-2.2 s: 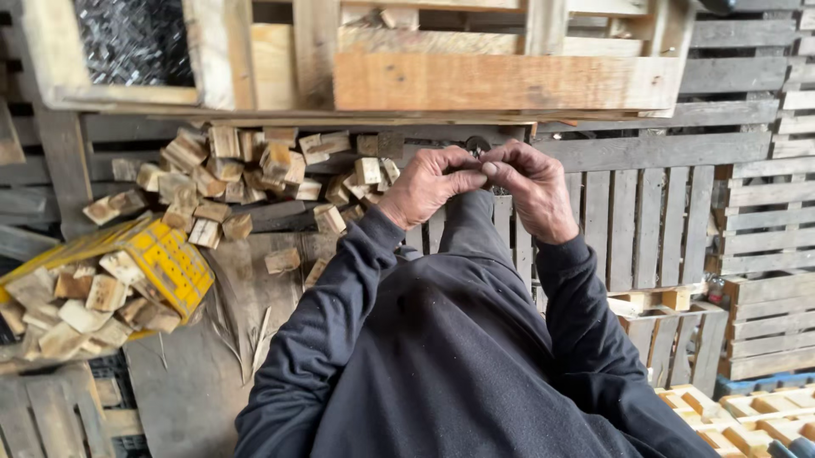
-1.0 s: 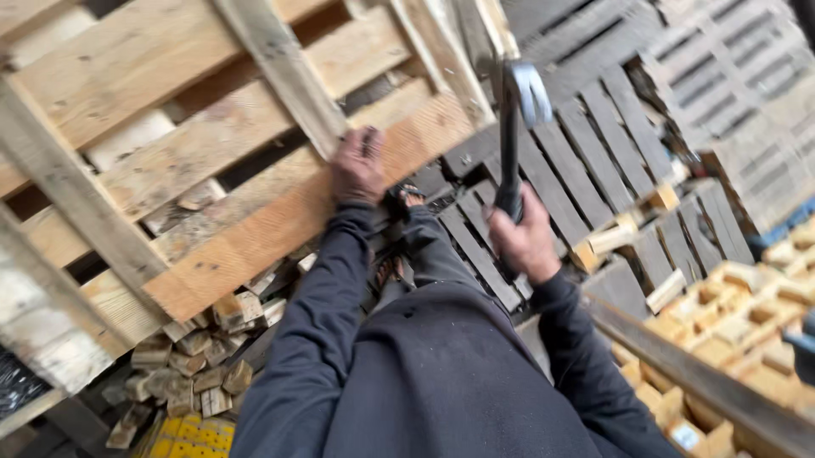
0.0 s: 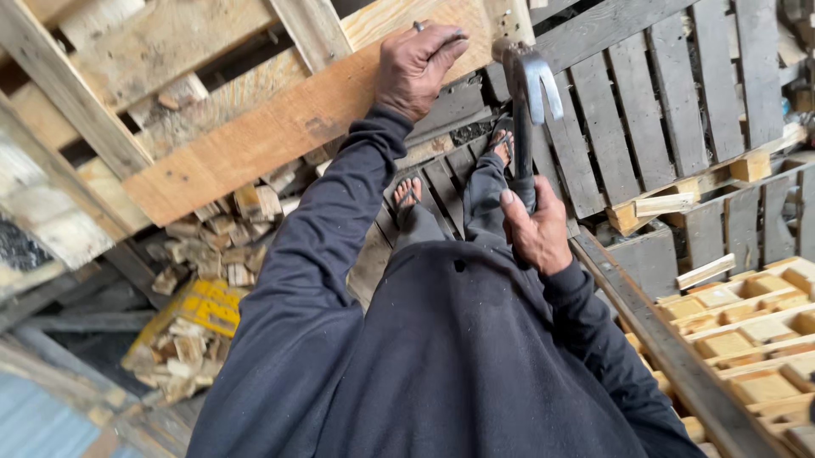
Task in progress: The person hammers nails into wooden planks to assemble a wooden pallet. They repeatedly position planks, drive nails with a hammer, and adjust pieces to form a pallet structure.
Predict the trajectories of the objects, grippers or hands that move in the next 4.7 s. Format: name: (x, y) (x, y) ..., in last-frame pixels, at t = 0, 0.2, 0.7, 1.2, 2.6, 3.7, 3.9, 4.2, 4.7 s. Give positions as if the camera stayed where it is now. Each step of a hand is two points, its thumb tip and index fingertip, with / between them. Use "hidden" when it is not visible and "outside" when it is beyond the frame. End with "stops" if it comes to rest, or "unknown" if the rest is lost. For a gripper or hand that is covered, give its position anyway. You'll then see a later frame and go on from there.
claw hammer: (525, 127) (526, 120) (575, 78) (720, 165) (519, 94) (525, 78) (520, 97) (561, 42) (761, 168)
handful of nails: (443, 45) (456, 58) hidden hidden outside (406, 9) (418, 20) (429, 18) hidden
left hand: (464, 44)/(462, 35) (474, 56)/(472, 49) (473, 42)/(481, 22) outside outside outside (442, 8)/(437, 1) (451, 9)/(444, 1) outside
right hand: (505, 196)/(513, 197) (518, 185)/(526, 192) (564, 167)/(553, 179) (750, 158)/(686, 172) (543, 157)/(543, 163) (528, 153)/(530, 165) (521, 151)/(525, 164) (536, 151)/(534, 158) (593, 168)/(566, 147)

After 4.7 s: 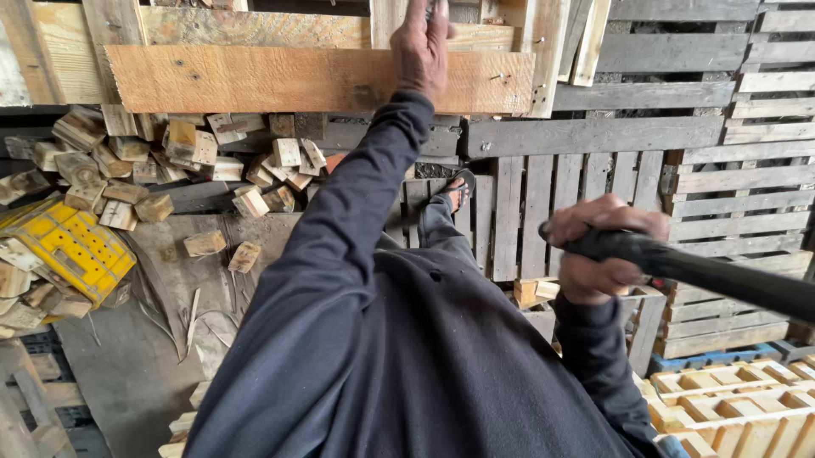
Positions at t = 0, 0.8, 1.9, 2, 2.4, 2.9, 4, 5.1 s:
claw hammer: (694, 270) (622, 193) (538, 128) (518, 110) (497, 50) (474, 130) (444, 201) (439, 149)
wooden pallet with orange side plank: (318, 53) (318, 53) (318, 53) (318, 53) (318, 53) (399, 69) (371, 89) (352, 84)
left hand: (447, 13)/outside (444, 13)/outside (441, 1)/outside outside (369, 123)/(383, 129) (339, 102)/(320, 89) (301, 105)/(280, 80) (283, 140)/(295, 139)
right hand: (592, 236)/(572, 215) (636, 197)/(605, 203) (528, 179)/(520, 194) (519, 166)/(515, 185) (503, 108)/(508, 121) (463, 192)/(463, 194) (440, 250)/(448, 255) (421, 211)/(416, 214)

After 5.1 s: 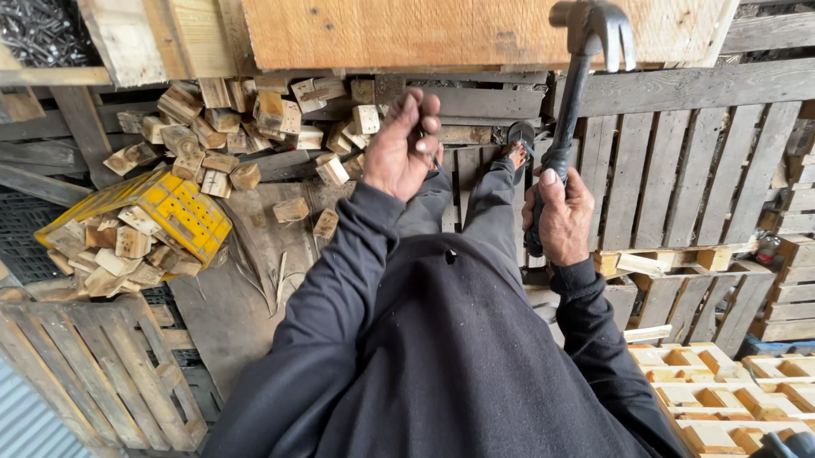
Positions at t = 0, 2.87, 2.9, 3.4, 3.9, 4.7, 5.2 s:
wooden pallet with orange side plank: (484, 32) (560, 24) (564, 16) (519, 2) (546, 14) (537, 12) (534, 2)
right hand: (547, 173)/(537, 177) (487, 95)/(513, 34) (487, 92)/(510, 35) (499, 58)/(510, 25) (521, 57)/(530, 23) (516, 55)/(524, 22) (542, 22)/(516, 6)

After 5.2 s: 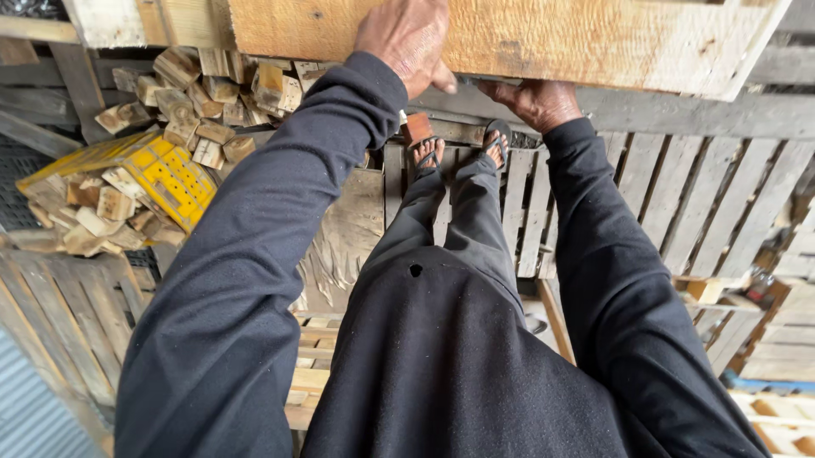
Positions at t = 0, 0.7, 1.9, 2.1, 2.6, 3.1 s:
claw hammer: hidden outside outside outside (611, 124) (528, 160)
wooden pallet with orange side plank: (509, 38) (479, 24) (512, 6) stops
handful of nails: hidden (426, 151) (411, 115) (413, 31) (469, 19) (477, 32)
left hand: (447, 72)/(424, 24) (407, 128)/(418, 127) (408, 70)/(422, 78) (442, 24)/(442, 18) (496, 35)/(500, 23) (498, 46)/(489, 42)
right hand: (517, 57)/(498, 35) (455, 75)/(462, 45) outside outside (550, 190)/(552, 173) (490, 219)/(483, 216)

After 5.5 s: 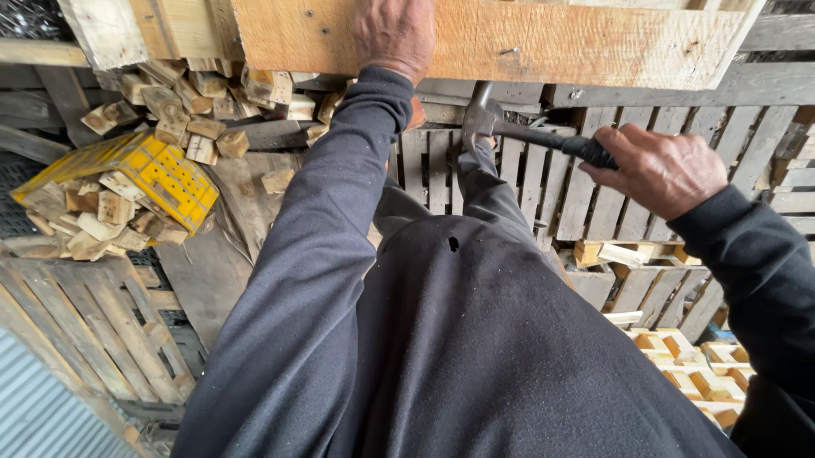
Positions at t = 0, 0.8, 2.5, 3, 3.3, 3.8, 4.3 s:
claw hammer: (528, 135) (630, 151) (694, 252) (575, 124) (576, 106) (542, 105) (548, 116)
right hand: (590, 174)/(607, 141) (577, 234)/(562, 230) (661, 253)/(635, 223) (541, 174)/(533, 186) (548, 177)/(538, 187) (528, 172)/(525, 183) (532, 187)/(531, 196)

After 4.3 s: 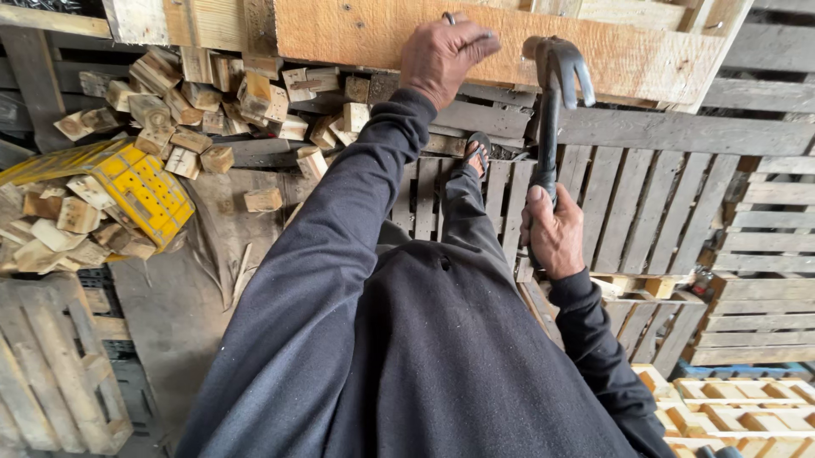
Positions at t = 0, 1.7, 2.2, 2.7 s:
claw hammer: (550, 127) (578, 192) (734, 267) (600, 123)
left hand: (495, 47)/(491, 41) outside unknown
right hand: (537, 190)/(532, 203) (559, 151)/(549, 163) (638, 180)/(617, 176) (533, 179)/(536, 177)

